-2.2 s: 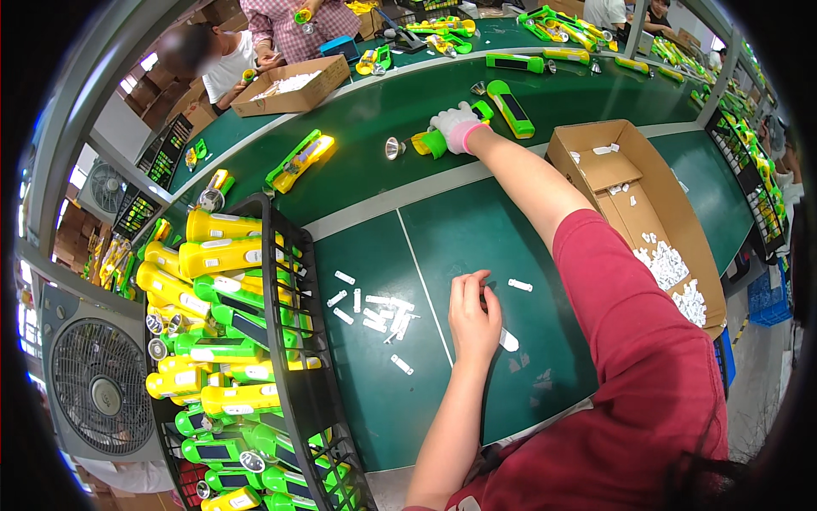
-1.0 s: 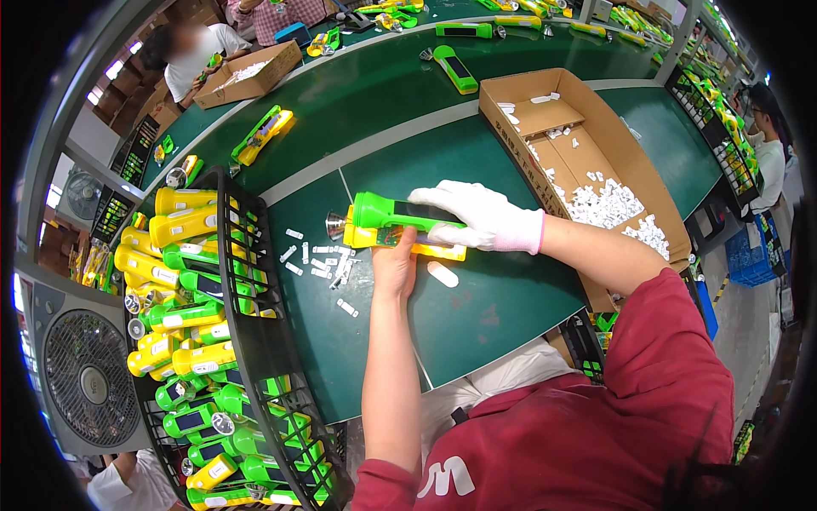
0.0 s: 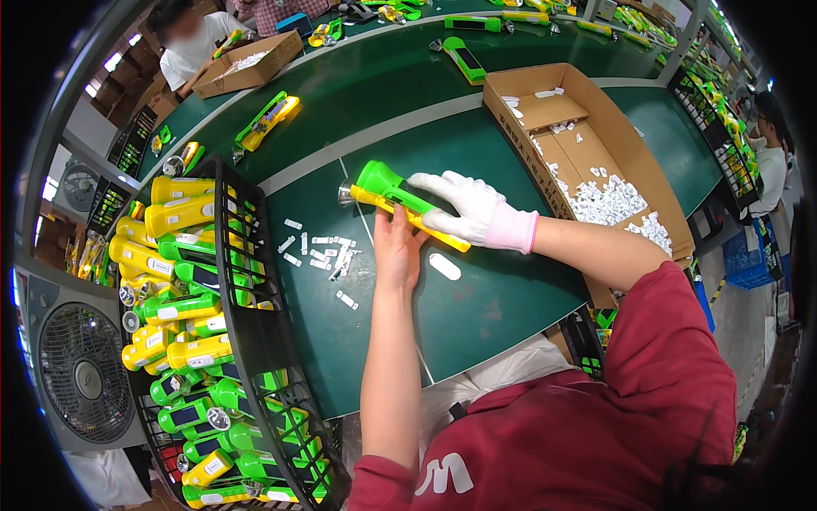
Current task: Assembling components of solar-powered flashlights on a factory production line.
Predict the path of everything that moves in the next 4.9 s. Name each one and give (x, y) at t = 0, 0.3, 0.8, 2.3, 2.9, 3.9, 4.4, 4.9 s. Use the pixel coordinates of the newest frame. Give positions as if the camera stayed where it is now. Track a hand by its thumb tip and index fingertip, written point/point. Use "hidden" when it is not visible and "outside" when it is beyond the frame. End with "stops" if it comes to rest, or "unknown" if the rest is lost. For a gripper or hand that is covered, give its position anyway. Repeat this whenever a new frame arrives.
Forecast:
green and yellow solar flashlight: (406, 204) (405, 206) (403, 208) (429, 178) (479, 173) (542, 182) (534, 176) (464, 186)
white oval plastic cover: hidden hidden hidden (501, 78) hidden hidden hidden (474, 172)
left hand: (394, 204)/(398, 189) (393, 206)/(398, 190) (394, 210)/(396, 189) (443, 193)/(429, 169) (486, 183)/(474, 162) (548, 195)/(512, 161) (540, 193)/(503, 157) (479, 208)/(443, 168)
right hand: (428, 220)/(419, 182) (426, 221)/(415, 183) (423, 228)/(406, 180) (504, 93)/(517, 91) (534, 164)/(526, 161) (556, 168)/(549, 175) (544, 165)/(539, 176) (476, 160)/(472, 169)

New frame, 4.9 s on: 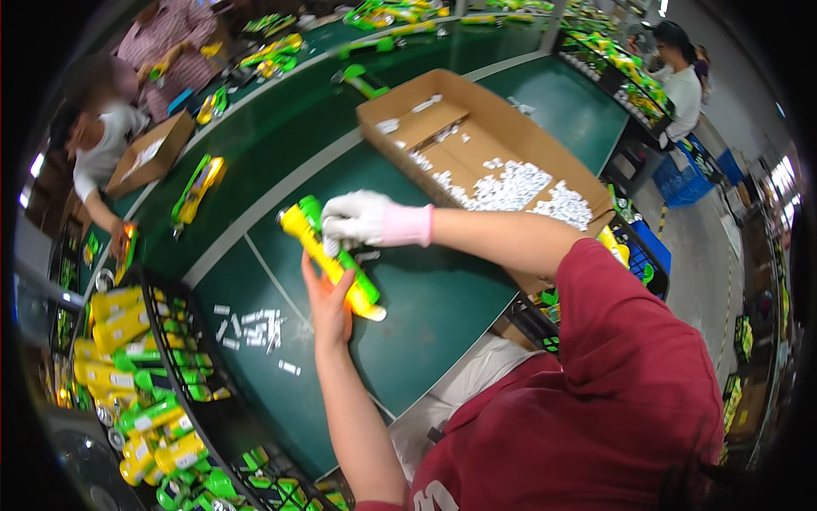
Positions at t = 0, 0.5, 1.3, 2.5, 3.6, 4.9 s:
green and yellow solar flashlight: (331, 255) (318, 270) (323, 284) (328, 302) (299, 293) (303, 293)
white oval plastic cover: (332, 241) (319, 260) (315, 268) (319, 298) (280, 287) hidden
small white plastic switch: hidden hidden hidden hidden (426, 168) (280, 274)
left hand: (353, 270)/(312, 241) (342, 286)/(305, 254) (323, 274)/(318, 265) (343, 312)/(354, 291) (271, 288)/(304, 265) (286, 279)/(289, 262)
right hand: (328, 230)/(331, 237) (317, 247)/(319, 251) (315, 249)/(302, 218) (309, 280)/(288, 262) (446, 180)/(433, 178) (284, 275)/(288, 275)

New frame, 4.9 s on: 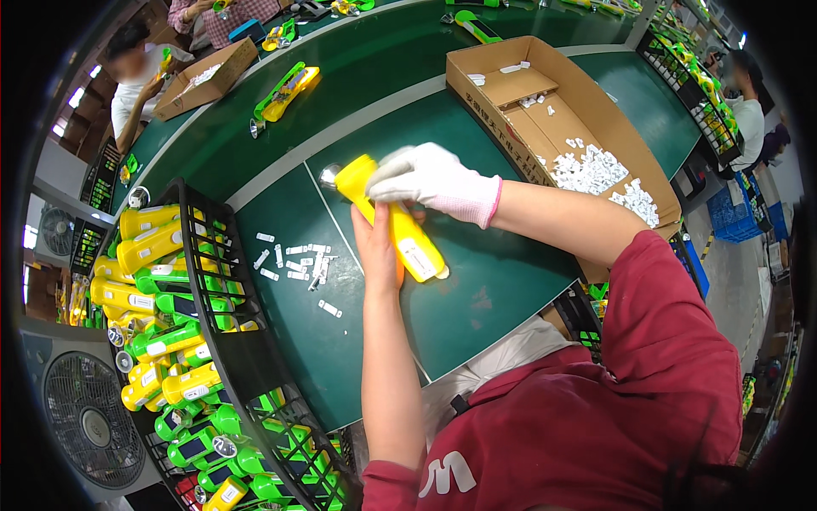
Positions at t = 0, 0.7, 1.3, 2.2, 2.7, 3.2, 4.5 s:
green and yellow solar flashlight: (391, 218) (384, 216) (397, 218) (390, 216) (391, 216) (393, 216) (345, 216)
white oval plastic cover: hidden hidden (372, 215) hidden hidden hidden (324, 212)
left hand: (375, 199)/(377, 183) (391, 207)/(370, 188) (401, 210)/(377, 187) (387, 219)/(363, 192) (398, 217)/(366, 188) (396, 214)/(370, 188) (326, 218)/(323, 202)
right hand: (378, 193)/(378, 195) (384, 202)/(378, 193) (378, 199)/(376, 170) (365, 211)/(356, 188) (370, 209)/(364, 177) (366, 199)/(362, 181) (376, 261)/(382, 234)

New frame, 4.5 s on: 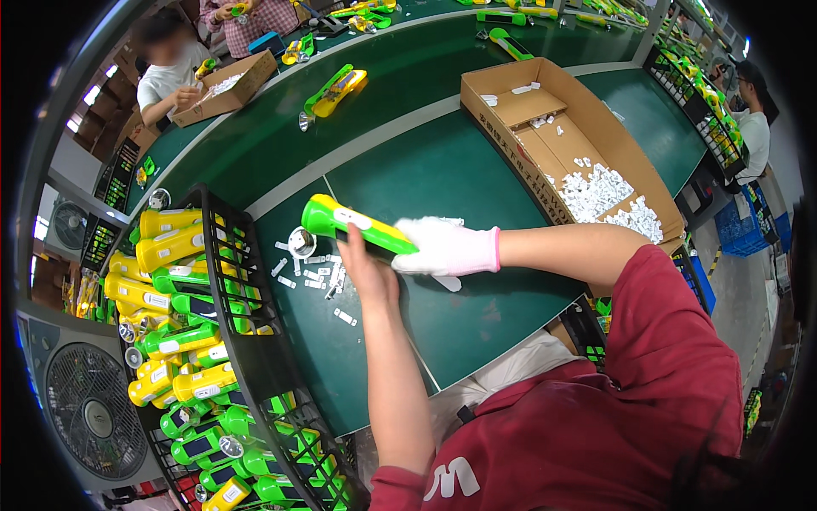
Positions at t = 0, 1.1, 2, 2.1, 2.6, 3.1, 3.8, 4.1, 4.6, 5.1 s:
green and yellow solar flashlight: (361, 227) (391, 81) (418, 73) stops
green and yellow solar flashlight: (336, 92) (336, 92) (272, 76) (281, 81) (417, 228) (426, 277) (436, 304) (419, 294) (390, 267) (381, 259)
left hand: (353, 224)/(349, 210) (380, 175)/(379, 166) (360, 191)/(357, 184) (349, 196)/(348, 188) (388, 218)/(408, 209) (378, 232)/(393, 220) (378, 248)/(393, 233) (367, 245)/(390, 228) (359, 245)/(381, 219) (339, 245)/(370, 218)
right hand: (398, 265)/(404, 241) (386, 63)/(401, 71) (305, 98)/(298, 84) (307, 101)/(311, 88) (375, 206)/(387, 195) (527, 372)/(522, 360) (495, 412)/(494, 407) (505, 339)/(495, 316) (442, 263)/(425, 225) (418, 246)/(409, 223)

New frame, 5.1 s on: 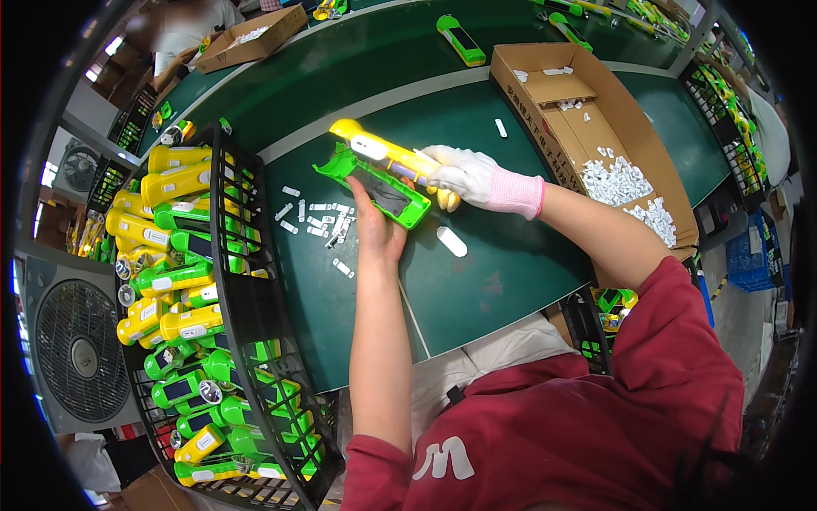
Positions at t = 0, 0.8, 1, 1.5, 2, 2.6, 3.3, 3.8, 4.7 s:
left hand: (344, 178)/(380, 158) (382, 176)/(382, 165) (389, 176)/(385, 159) (388, 178)/(373, 163) (383, 178)/(369, 165) (376, 178)/(368, 162) (383, 180)/(372, 156) (376, 181)/(368, 155) (356, 179)/(371, 162)
right hand: (426, 185)/(420, 165) (416, 210)/(419, 178) (427, 210)/(426, 159) (413, 187)/(417, 157) (412, 189)/(409, 142) (407, 198)/(395, 153) (410, 199)/(395, 154) (408, 203)/(393, 156) (440, 210)/(455, 207)

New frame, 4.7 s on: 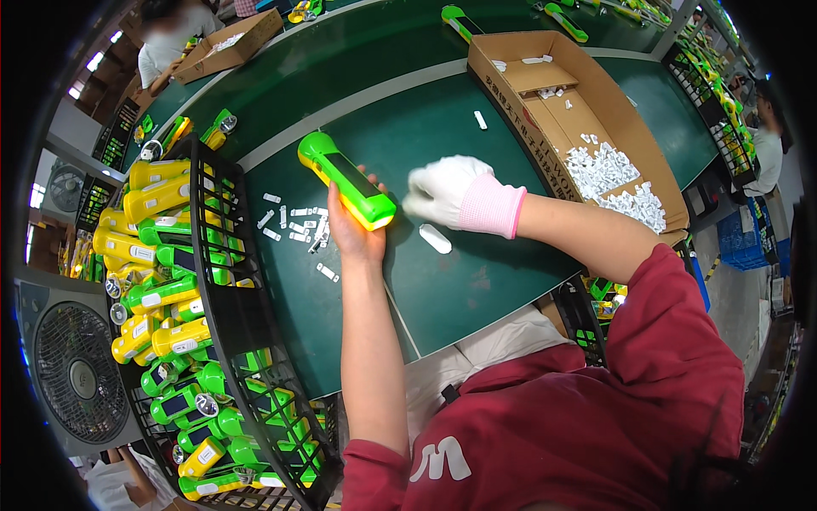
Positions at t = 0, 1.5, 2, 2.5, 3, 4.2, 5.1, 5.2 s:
green and yellow solar flashlight: (346, 180) (407, 176) (408, 180) (410, 182) (400, 180) (393, 191) (381, 192) (373, 186)
white oval plastic cover: (435, 238) (413, 170) (415, 173) (418, 172) (399, 166) (395, 170) (375, 171) (356, 167)
left hand: (329, 184)/(344, 165) (421, 192)/(403, 162) (415, 192)/(409, 167) (432, 209)/(406, 168) (425, 206)/(398, 168) (383, 178)/(392, 171) (381, 175)/(391, 171) (359, 173)/(387, 167)
right hand: (416, 211)/(432, 206) (413, 171)/(418, 164) (416, 176)/(415, 168) (417, 181)/(416, 173) (399, 179)/(398, 173) (398, 186)/(372, 124) (373, 150)/(363, 125) (377, 139)/(379, 122)

